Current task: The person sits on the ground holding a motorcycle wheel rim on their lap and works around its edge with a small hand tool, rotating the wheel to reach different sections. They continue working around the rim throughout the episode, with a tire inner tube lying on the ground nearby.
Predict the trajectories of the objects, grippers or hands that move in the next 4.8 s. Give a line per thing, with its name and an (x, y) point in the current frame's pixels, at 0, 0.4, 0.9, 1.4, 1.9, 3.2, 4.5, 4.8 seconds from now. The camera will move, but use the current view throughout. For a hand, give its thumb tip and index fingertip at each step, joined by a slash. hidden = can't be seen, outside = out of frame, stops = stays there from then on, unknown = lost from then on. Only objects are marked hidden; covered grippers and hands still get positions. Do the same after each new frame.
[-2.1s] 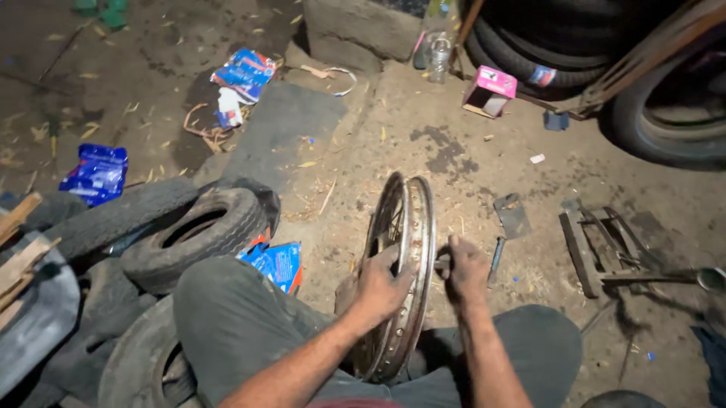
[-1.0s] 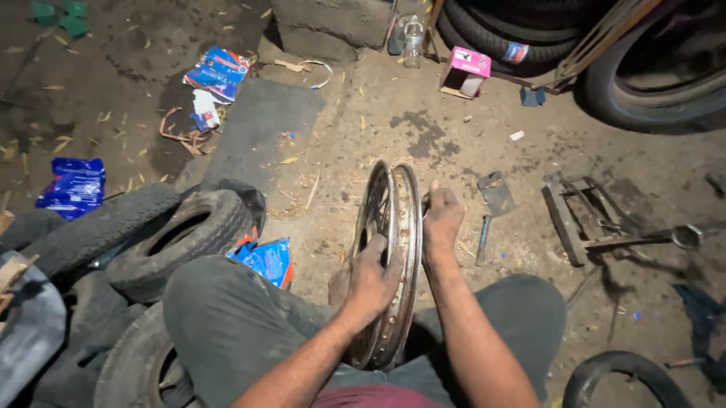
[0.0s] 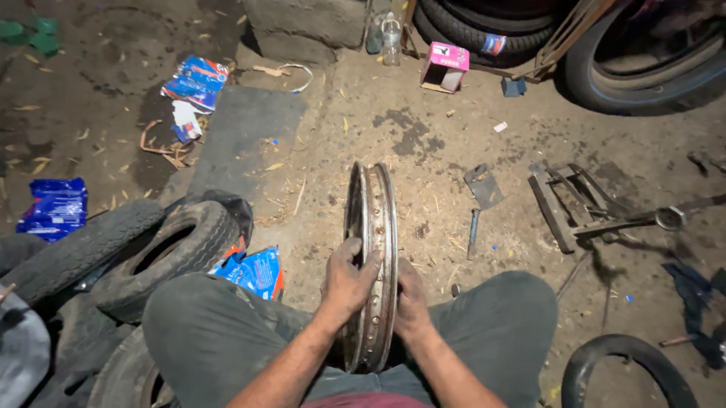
small flat metal hand tool: (412, 240) (415, 250) (413, 213) (410, 224) hidden hidden hidden hidden
left hand: (383, 255)/(369, 252) (386, 249)/(368, 240) (384, 249)/(375, 245) (381, 251)/(368, 244) (382, 249)/(373, 249) (400, 242)/(386, 229) (393, 237)/(389, 227) (386, 242)/(378, 243)
right hand: (388, 271)/(386, 270) (445, 243)/(421, 246) (429, 194)/(420, 202) (401, 229)/(411, 210) (382, 282)/(381, 274) (414, 228)/(423, 203) (462, 182)/(448, 174) (420, 193)/(412, 198)

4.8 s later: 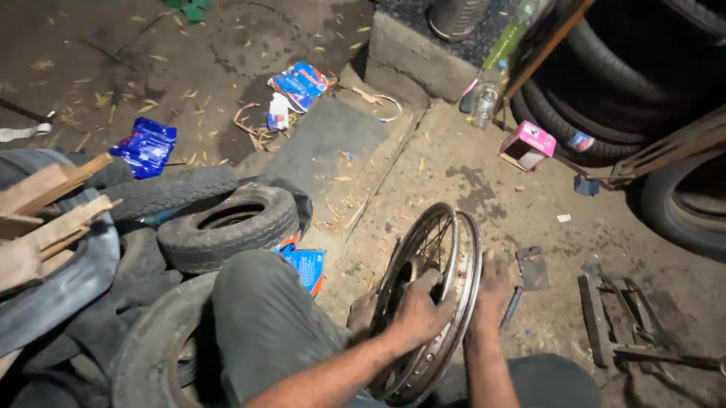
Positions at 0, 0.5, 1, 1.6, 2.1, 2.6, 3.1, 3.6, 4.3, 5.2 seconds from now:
spoked metal motorcycle wheel rim: (427, 304) (427, 305) (426, 307) (425, 311) (420, 304) (424, 305) (423, 309) (422, 308) (437, 287) (449, 315)
small flat metal hand tool: hidden hidden hidden hidden (463, 292) (444, 310) (470, 276) (463, 281) (453, 288) (471, 294)
left hand: (454, 292)/(443, 290) (449, 295)/(437, 282) (447, 293)/(438, 289) (430, 298)/(430, 286) (420, 292)/(419, 281) (423, 293)/(423, 283) (427, 294)/(422, 287) (426, 295)/(426, 288) (440, 288)/(454, 275) (442, 297)/(457, 288)
right hand: (491, 257)/(480, 259) (473, 283)/(472, 286) (509, 292)/(503, 296) (456, 288)/(457, 284) (451, 288)/(456, 290) (453, 313)/(451, 313) (462, 279)/(460, 280) (437, 328)/(432, 325) (451, 284)/(444, 284) (470, 288)/(472, 291)

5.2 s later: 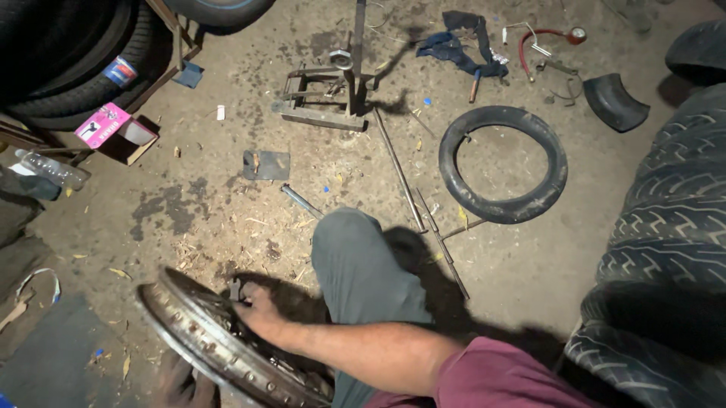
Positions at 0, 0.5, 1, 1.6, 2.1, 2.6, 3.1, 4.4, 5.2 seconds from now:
spoked metal motorcycle wheel rim: (236, 346) (242, 338) (241, 337) (242, 338) (244, 339) (240, 340) (231, 357) (222, 362) (223, 361)
small flat metal hand tool: (236, 291) hidden hidden hidden hidden hidden (234, 306) (217, 317) (220, 317)
left hand: (211, 356)/(203, 337) (219, 338)/(212, 329) (222, 337)/(215, 326) (219, 327)/(210, 322) (224, 327)/(216, 316) (217, 323)/(207, 324) (214, 353)/(197, 343) (196, 364)/(180, 359) (196, 361)/(186, 357)
right hand: (224, 297)/(237, 283) (225, 317)/(228, 307) (233, 336)/(232, 327) (235, 340)/(232, 333) (233, 333)/(229, 326) (233, 319)/(229, 313) (227, 322)/(224, 317) (208, 331)/(208, 331) (212, 333)/(208, 331)

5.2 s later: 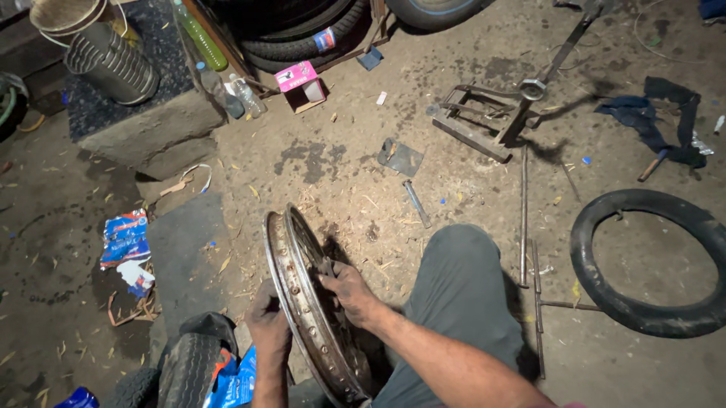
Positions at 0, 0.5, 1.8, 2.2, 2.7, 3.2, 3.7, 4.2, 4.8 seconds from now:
spoked metal motorcycle wheel rim: (316, 306) (317, 306) (313, 313) (300, 321) (304, 318) stops
left hand: (299, 294)/(293, 286) (300, 297)/(293, 284) (303, 284)/(296, 276) (300, 295)/(288, 281) (307, 284)/(291, 266) (313, 281)/(296, 266) (318, 281)/(302, 263) (309, 279)/(293, 268) (309, 284)/(296, 270)

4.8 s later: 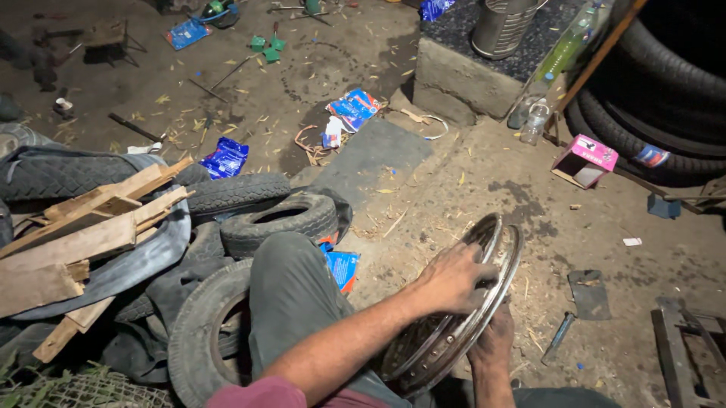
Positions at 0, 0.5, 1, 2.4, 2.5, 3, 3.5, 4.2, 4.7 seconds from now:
right hand: (489, 296)/(485, 284) (489, 296)/(482, 284) (485, 297)/(480, 284) (486, 297)/(480, 287) (490, 298)/(483, 286) (483, 299)/(479, 290) (480, 302)/(479, 289) (485, 300)/(478, 293) (476, 302)/(473, 291)

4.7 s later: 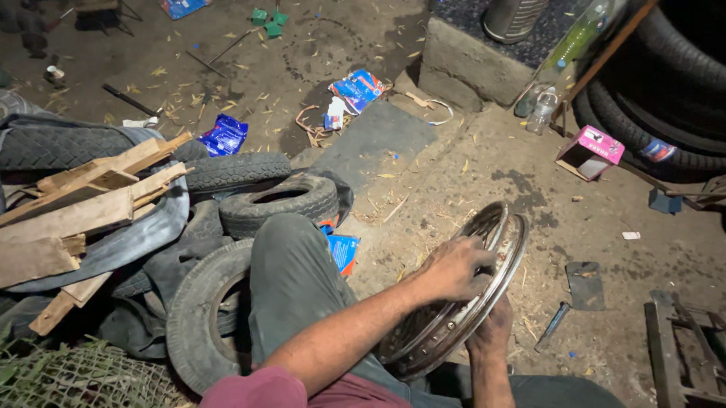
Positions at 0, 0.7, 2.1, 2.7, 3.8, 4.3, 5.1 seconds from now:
spoked metal motorcycle wheel rim: (456, 292) (456, 293) (495, 283) (478, 288) (456, 297) (464, 289) (457, 294)
small flat metal hand tool: hidden hidden (631, 340) (532, 315) (474, 332) (491, 326) (511, 306)
left hand: (486, 281)/(492, 268) (489, 283)/(489, 268) (497, 296)/(490, 251) (475, 284)/(460, 284) (472, 295)/(473, 297) (481, 289)/(481, 289) (474, 297)/(471, 296)
right hand: (479, 290)/(476, 279) (482, 287)/(479, 278) (650, 335)/(635, 339) (526, 310)/(530, 311) (477, 324)/(475, 325) (508, 330)/(502, 325) (532, 297)/(531, 301)

